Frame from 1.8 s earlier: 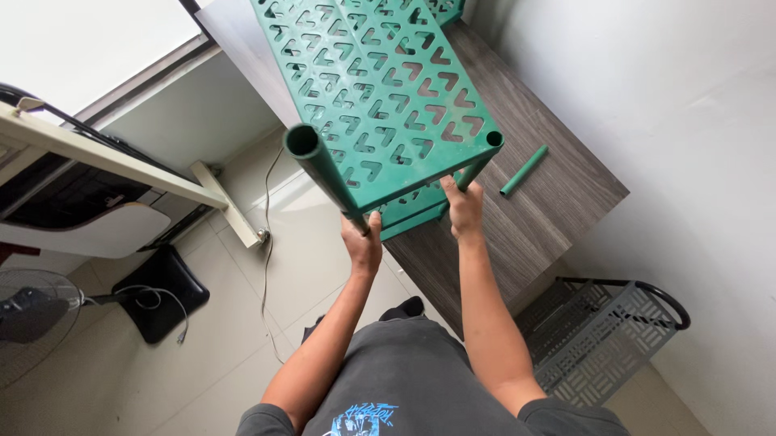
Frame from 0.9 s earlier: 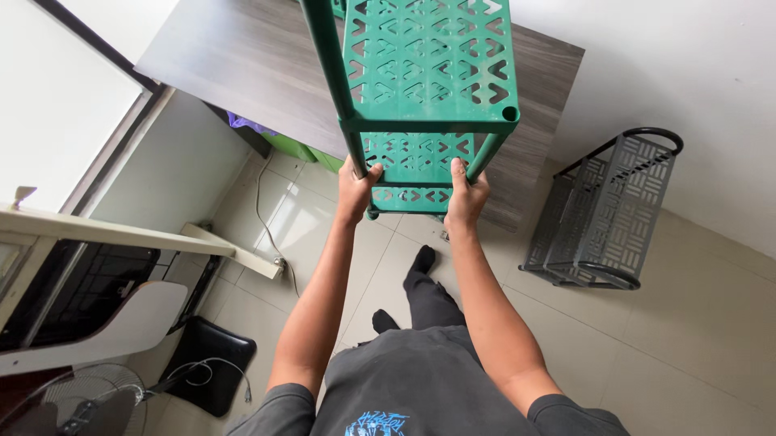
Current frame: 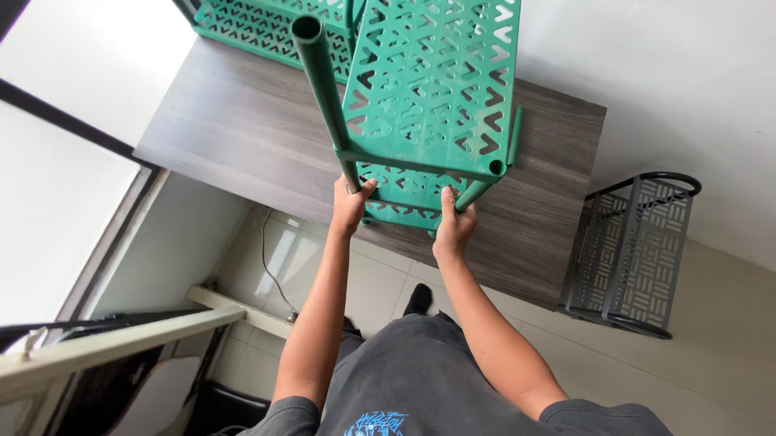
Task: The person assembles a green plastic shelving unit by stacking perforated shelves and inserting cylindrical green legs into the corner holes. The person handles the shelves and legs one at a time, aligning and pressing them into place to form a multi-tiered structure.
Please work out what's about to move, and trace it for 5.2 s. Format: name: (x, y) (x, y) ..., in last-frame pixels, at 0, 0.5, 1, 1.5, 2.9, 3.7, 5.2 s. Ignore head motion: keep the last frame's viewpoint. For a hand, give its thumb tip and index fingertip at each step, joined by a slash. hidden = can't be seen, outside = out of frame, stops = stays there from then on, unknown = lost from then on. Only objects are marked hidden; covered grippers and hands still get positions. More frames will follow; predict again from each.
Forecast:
green three-tier shelf unit: (424, 103) (414, 116) (378, 71) (378, 71) (378, 71) (378, 71) (454, 63)
green plastic tube leg: (515, 133) (515, 133) (515, 133) (515, 133) (529, 140) (577, 163) (586, 32)
left hand: (373, 182)/(368, 173) (368, 177)/(361, 161) (425, 230)/(425, 232) (472, 176)/(474, 176) (491, 124)/(482, 113) (518, 192)/(524, 163) (467, 135)/(468, 139)
right hand: (448, 191)/(450, 184) (435, 196)/(444, 188) (454, 214)/(472, 195) (513, 196)/(511, 190) (547, 167)/(542, 164) (526, 177)/(516, 167) (527, 92)/(531, 116)

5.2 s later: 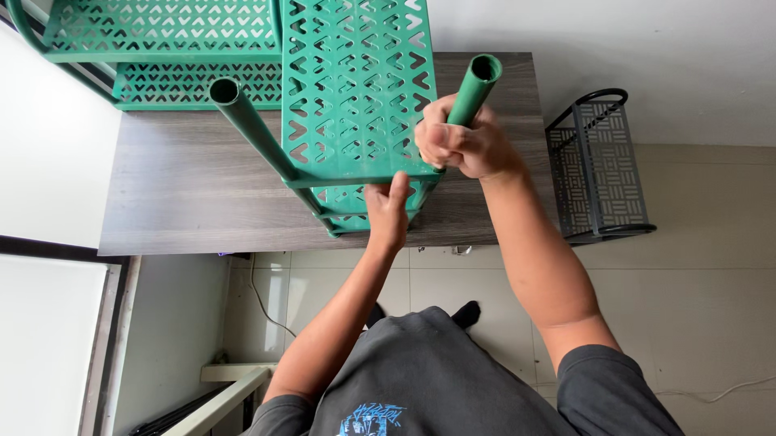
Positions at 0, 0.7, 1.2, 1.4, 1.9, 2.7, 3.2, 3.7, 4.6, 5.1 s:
green three-tier shelf unit: (360, 103) (363, 110) (357, 107) (361, 108) (362, 110) (364, 101) (363, 105) (361, 108) (364, 121) (384, 124)
green plastic tube leg: (464, 109) (478, 133) (472, 129) (471, 124) (479, 127) (475, 123) (473, 121) (479, 133) (470, 132) (521, 136)
left hand: (399, 170)/(402, 171) (409, 176)/(407, 184) (405, 171)/(404, 182) (408, 173)/(406, 178) (413, 176)/(406, 177) (413, 167)/(409, 171) (411, 172)/(408, 174) (411, 173)/(403, 169) (337, 220)/(305, 205) (339, 210)/(337, 206)
right hand: (436, 136)/(450, 148) (437, 137)/(460, 160) (437, 115)/(454, 150) (436, 122)/(451, 148) (435, 138)/(467, 159) (436, 115)/(453, 152) (443, 154)/(469, 154) (437, 138)/(463, 159) (424, 184)/(451, 140) (458, 188)/(477, 141)

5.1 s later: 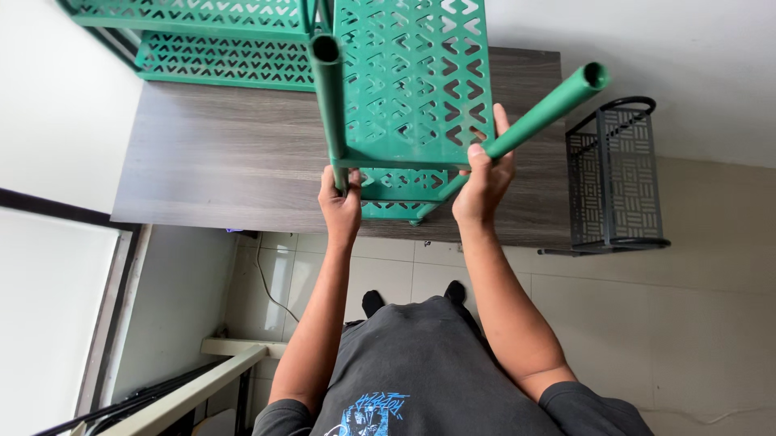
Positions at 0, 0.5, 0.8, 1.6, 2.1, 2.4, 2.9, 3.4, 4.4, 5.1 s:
green three-tier shelf unit: (406, 97) (436, 105) (439, 109) (408, 127) (414, 123) (424, 119) (492, 110) stops
green plastic tube leg: (542, 113) (655, 187) (631, 212) (540, 217) (539, 223) (539, 217) (608, 177) stops
green two-tier shelf section with arched handles: (206, 34) (206, 34) (206, 34) (206, 34) (206, 34) (206, 34) (206, 34) (206, 34) outside outside
left hand: (355, 172)/(353, 168) (393, 197)/(363, 161) (420, 193)/(392, 176) (420, 198)/(399, 183) (409, 205)/(392, 192) (415, 205)/(401, 191) (332, 149)/(331, 142) (226, 98)/(237, 97) (300, 108)/(289, 95) (394, 108)/(372, 74)
right hand: (475, 152)/(498, 108) (570, 185)/(573, 156) (574, 201)/(563, 187) (506, 209)/(490, 208) (491, 220)/(476, 230) (497, 224)/(487, 236) (405, 133)/(396, 122) (350, 43)/(358, 34) (370, 84)/(373, 91) (436, 144)/(444, 129)

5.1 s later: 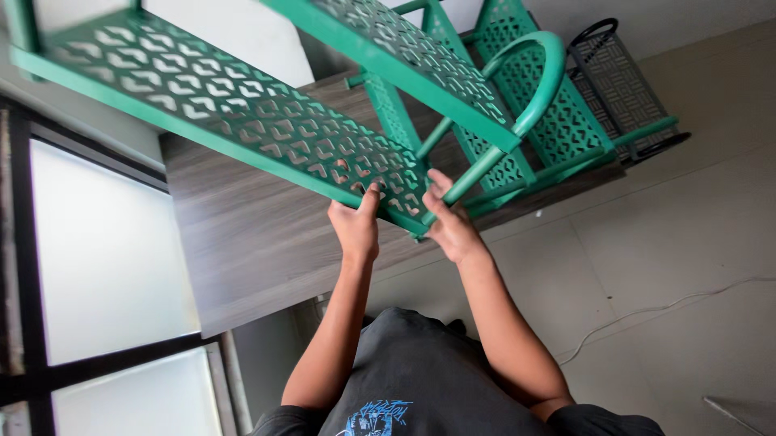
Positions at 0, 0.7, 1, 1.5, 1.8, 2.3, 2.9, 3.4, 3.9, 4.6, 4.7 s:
green three-tier shelf unit: (485, 109) (485, 109) (485, 109) (402, 136) (401, 143) (349, 163) (314, 173) (322, 179) (336, 178) (343, 200) (343, 200)
green plastic tube leg: (646, 131) (646, 131) (646, 131) (575, 186) (542, 211) (491, 224) (448, 232) (460, 231) (471, 233) (473, 242) (473, 242)
green two-tier shelf section with arched handles: (315, 85) (629, 86) (674, 90) (703, 85) (676, 83) (599, 102) (568, 120) (549, 129) (536, 123) (529, 132) (529, 132)
left hand: (376, 184)/(341, 158) (509, 172)/(488, 124) (501, 220)/(496, 177) (467, 216)/(463, 216) (448, 226)/(444, 218) (400, 242)/(394, 234) (359, 241)/(356, 242) (434, 220)/(425, 200) (449, 217)/(441, 207) (449, 226)/(444, 214) (468, 231)/(458, 215)
right hand: (430, 197)/(430, 173) (546, 175)/(540, 159) (572, 172)/(573, 151) (604, 174)/(602, 152) (598, 168)/(593, 148) (556, 175)/(543, 162) (542, 197)/(535, 190) (531, 201)/(523, 198) (524, 192)/(520, 196) (529, 198)/(507, 206) (541, 203)/(524, 206)

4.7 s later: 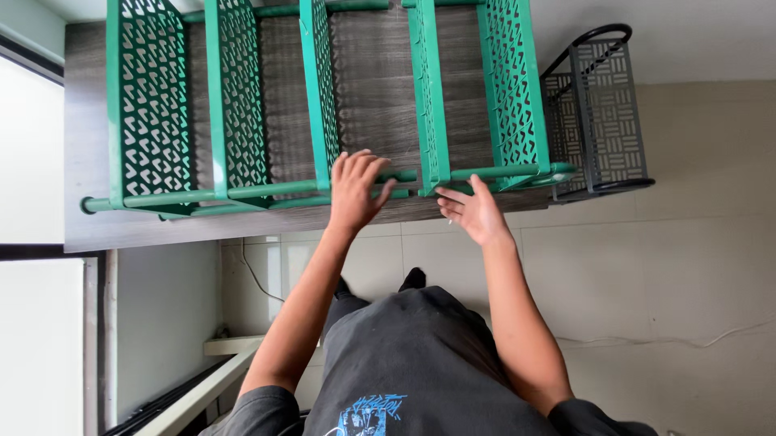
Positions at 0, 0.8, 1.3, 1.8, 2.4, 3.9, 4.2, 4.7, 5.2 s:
green three-tier shelf unit: (238, 103) (250, 114) (256, 113) (259, 106) (245, 87) (239, 107) (232, 112) (222, 114) (223, 107)
green two-tier shelf section with arched handles: (473, 91) (471, 96) (477, 97) (477, 91) (465, 88) (470, 99) (480, 100) (495, 103) (498, 96)
left hand: (392, 180)/(385, 160) (428, 193)/(407, 179) (416, 194)/(404, 181) (411, 192)/(389, 186) (426, 187)/(423, 173) (394, 206)/(384, 196) (395, 208)/(383, 203) (404, 199)/(390, 192) (408, 196)/(393, 193)
right hand: (475, 172)/(461, 173) (462, 174)/(452, 176) (463, 192)/(465, 177) (449, 188)/(448, 182) (441, 187)/(445, 174) (419, 197)/(429, 190) (424, 210)/(441, 187) (416, 203)/(453, 188) (423, 193)/(454, 183)

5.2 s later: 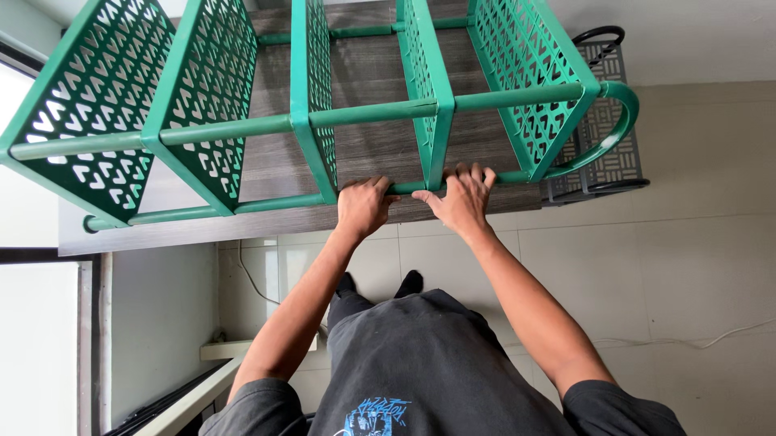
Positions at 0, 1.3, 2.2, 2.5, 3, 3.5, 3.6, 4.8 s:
green three-tier shelf unit: (209, 107) (239, 109) (239, 103) (244, 111) (244, 110) (244, 104) (244, 102) (258, 112)
green two-tier shelf section with arched handles: (485, 94) (463, 92) (460, 83) (461, 89) (463, 85) (460, 80) (461, 80) (470, 78)
left hand: (399, 197)/(383, 194) (395, 205)/(391, 194) (407, 215)/(404, 210) (422, 195)/(406, 175) (414, 192)/(405, 191) (423, 186)/(420, 168) (422, 185)/(420, 167) (351, 99)/(337, 88)
right hand: (413, 194)/(445, 183) (431, 201)/(436, 194) (431, 183)/(433, 148) (431, 193)/(435, 143) (438, 192)/(429, 149) (434, 188)/(428, 142) (434, 187)/(428, 141) (426, 95)/(432, 82)

